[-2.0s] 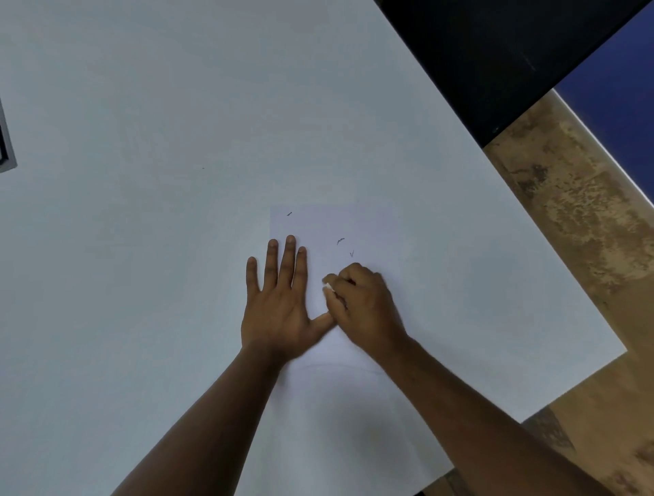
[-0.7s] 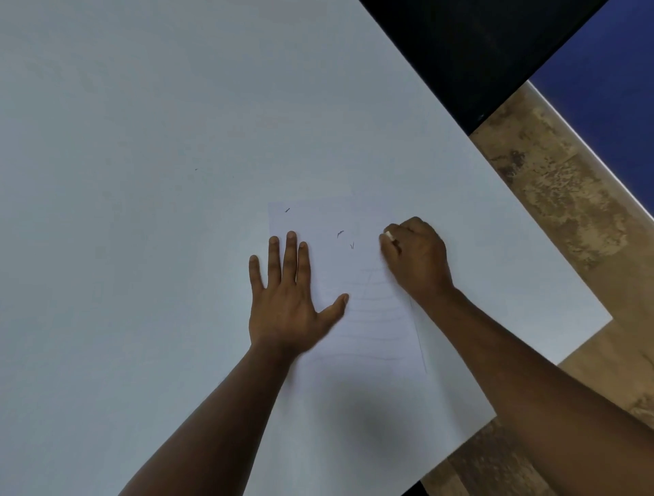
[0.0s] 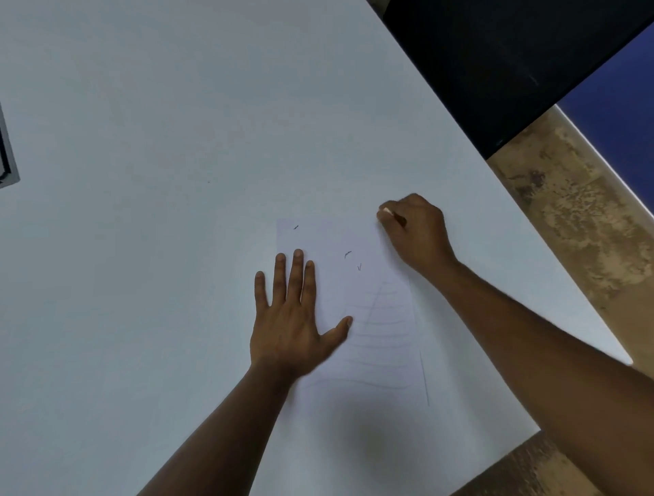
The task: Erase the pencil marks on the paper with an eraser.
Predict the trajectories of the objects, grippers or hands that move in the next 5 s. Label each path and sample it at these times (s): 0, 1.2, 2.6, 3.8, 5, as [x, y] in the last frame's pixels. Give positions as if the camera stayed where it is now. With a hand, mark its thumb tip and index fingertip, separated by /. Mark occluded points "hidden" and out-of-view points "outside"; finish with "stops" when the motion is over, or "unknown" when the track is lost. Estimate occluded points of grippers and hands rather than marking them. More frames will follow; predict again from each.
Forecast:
small white eraser: [387, 212] [324, 317] [352, 285] [335, 287] hidden
left hand: [346, 313]/[306, 260] [334, 340]/[292, 279] [336, 336]/[289, 278] [351, 333]/[297, 273] [352, 334]/[297, 273]
right hand: [388, 213]/[384, 218] [332, 316]/[325, 311] [356, 275]/[363, 299] [339, 284]/[333, 277] [348, 275]/[350, 285]

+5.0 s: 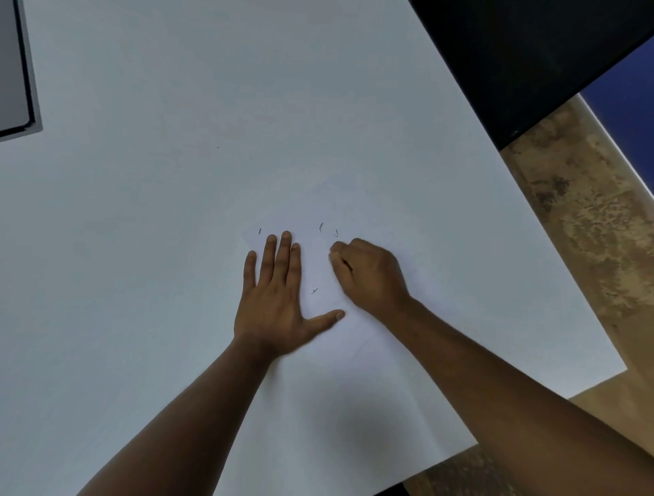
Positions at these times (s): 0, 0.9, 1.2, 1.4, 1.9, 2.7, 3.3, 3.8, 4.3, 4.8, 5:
small white eraser: hidden [348, 233] [362, 239] [323, 283] [318, 262] [322, 360] [286, 308] [281, 309] [293, 303] [327, 373] [289, 301]
white paper sheet with pencil marks: [340, 280] [340, 280] [340, 280] [340, 280] [331, 280] [340, 263] stops
left hand: [339, 307]/[293, 243] [335, 298]/[293, 241] [336, 300]/[292, 241] [335, 303]/[294, 243] [280, 265]/[264, 236] [271, 259]/[259, 230] stops
right hand: [341, 249]/[343, 260] [352, 238]/[342, 231] [360, 241]/[353, 241] [322, 284]/[318, 283] [323, 256]/[318, 260] [325, 363]/[331, 361] [290, 309]/[293, 305] [282, 309]/[286, 306] [293, 305]/[292, 302] [341, 377]/[327, 375] [292, 301]/[289, 298]

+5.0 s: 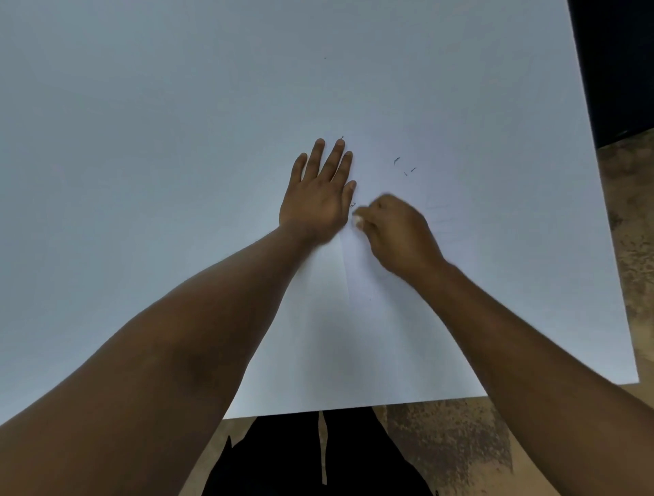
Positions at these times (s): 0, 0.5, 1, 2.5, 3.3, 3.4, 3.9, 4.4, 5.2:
small white eraser: [359, 220] [362, 192] [359, 205] [391, 188] [399, 170] [376, 181] [382, 172] [380, 170] [338, 224]
white paper sheet with pencil marks: [405, 208] [405, 208] [405, 208] [417, 212] stops
left hand: [349, 182]/[343, 153] [344, 180]/[339, 151] [348, 182]/[340, 151] [337, 226]/[320, 190] [358, 234]/[321, 185] [356, 235]/[320, 187] [357, 237]/[318, 188] [357, 236]/[318, 187] [348, 231]/[324, 190]
right hand: [363, 220]/[357, 218] [365, 190]/[365, 194] [360, 202]/[366, 215] [390, 193]/[388, 189] [407, 169]/[408, 176] [380, 177]/[378, 185] [386, 175]/[385, 177] [386, 169]/[384, 166] [338, 222]/[335, 220]

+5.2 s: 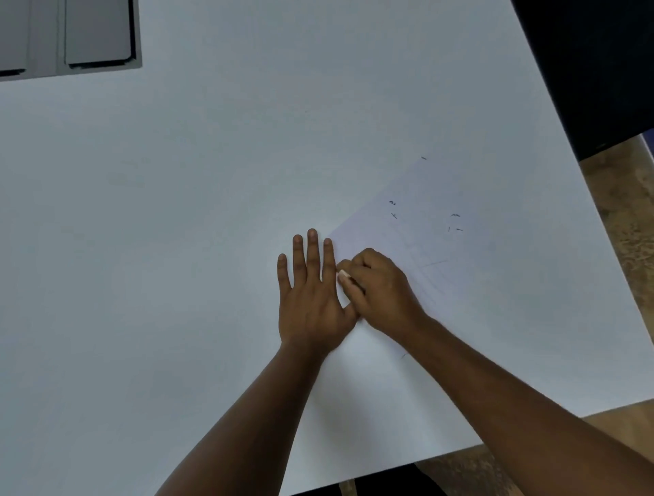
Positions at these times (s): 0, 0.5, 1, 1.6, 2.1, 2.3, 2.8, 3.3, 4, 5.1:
small white eraser: [343, 274] [389, 229] [402, 225] [417, 209] [422, 197] [389, 235] [424, 221] [412, 244] [376, 262] hidden
left hand: [355, 281]/[324, 240] [369, 287]/[324, 238] [370, 288]/[333, 241] [371, 288]/[332, 241] [371, 288]/[332, 241] [370, 288]/[331, 241] [369, 287]/[331, 239] [357, 282]/[329, 242] [386, 308]/[343, 244] [385, 308]/[342, 244]
right hand: [344, 273]/[340, 270] [390, 229]/[386, 228] [407, 224]/[407, 229] [426, 209]/[424, 215] [429, 198]/[429, 204] [394, 230]/[389, 236] [428, 221]/[422, 231] [409, 246]/[405, 238] [377, 260]/[377, 263] [406, 226]/[408, 229]

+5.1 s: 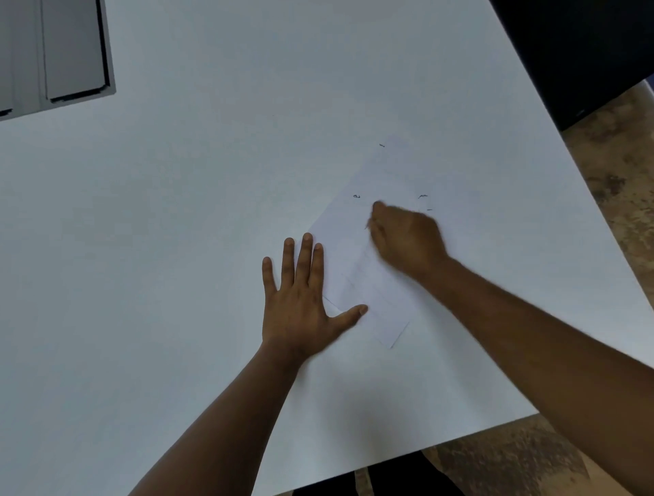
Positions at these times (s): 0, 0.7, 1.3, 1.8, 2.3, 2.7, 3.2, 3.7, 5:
small white eraser: hidden [369, 225] [381, 231] [339, 273] [382, 229] [351, 261] [349, 279] [394, 214] [348, 261]
left hand: [362, 303]/[316, 243] [362, 303]/[316, 243] [362, 304]/[315, 242] [368, 294]/[323, 238] [376, 295]/[322, 236] [373, 295]/[323, 238] [363, 289]/[328, 238] [375, 295]/[324, 237] [373, 294]/[324, 238]
right hand: [376, 218]/[380, 221] [365, 217]/[373, 223] [375, 235]/[377, 233] [340, 272]/[342, 277] [386, 228]/[391, 242] [358, 261]/[358, 261] [352, 278]/[348, 272] [403, 211]/[404, 219] [351, 257]/[351, 256]

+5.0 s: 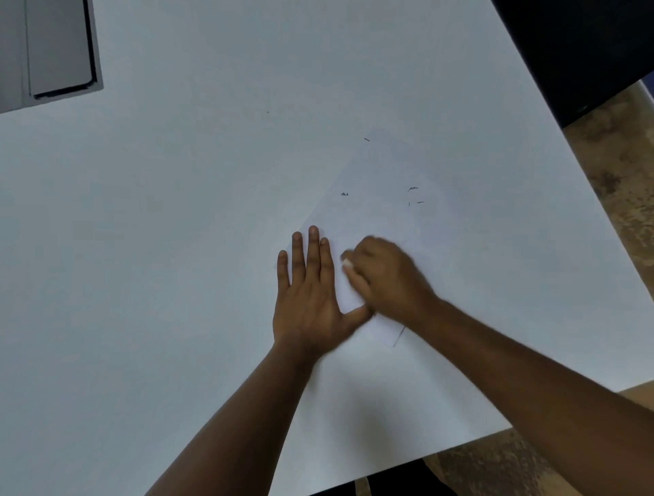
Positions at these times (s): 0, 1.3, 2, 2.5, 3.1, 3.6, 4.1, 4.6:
small white eraser: [346, 263] [347, 217] [317, 188] [330, 173] [333, 176] [335, 180] [401, 143] [394, 235]
white paper sheet with pencil marks: [383, 234] [383, 234] [383, 234] [383, 234] [383, 234] [383, 234] [383, 234] [388, 251]
left hand: [373, 297]/[321, 239] [357, 295]/[312, 247] [346, 320]/[315, 276] [345, 320]/[316, 276] [345, 321]/[316, 277] [343, 322]/[316, 278] [343, 322]/[317, 276] [325, 309]/[324, 281]
right hand: [350, 258]/[349, 258] [346, 219]/[341, 216] [325, 183]/[325, 187] [341, 167]/[345, 178] [365, 197]/[364, 205] [327, 178]/[339, 178] [390, 142]/[402, 150] [379, 231]/[381, 242]

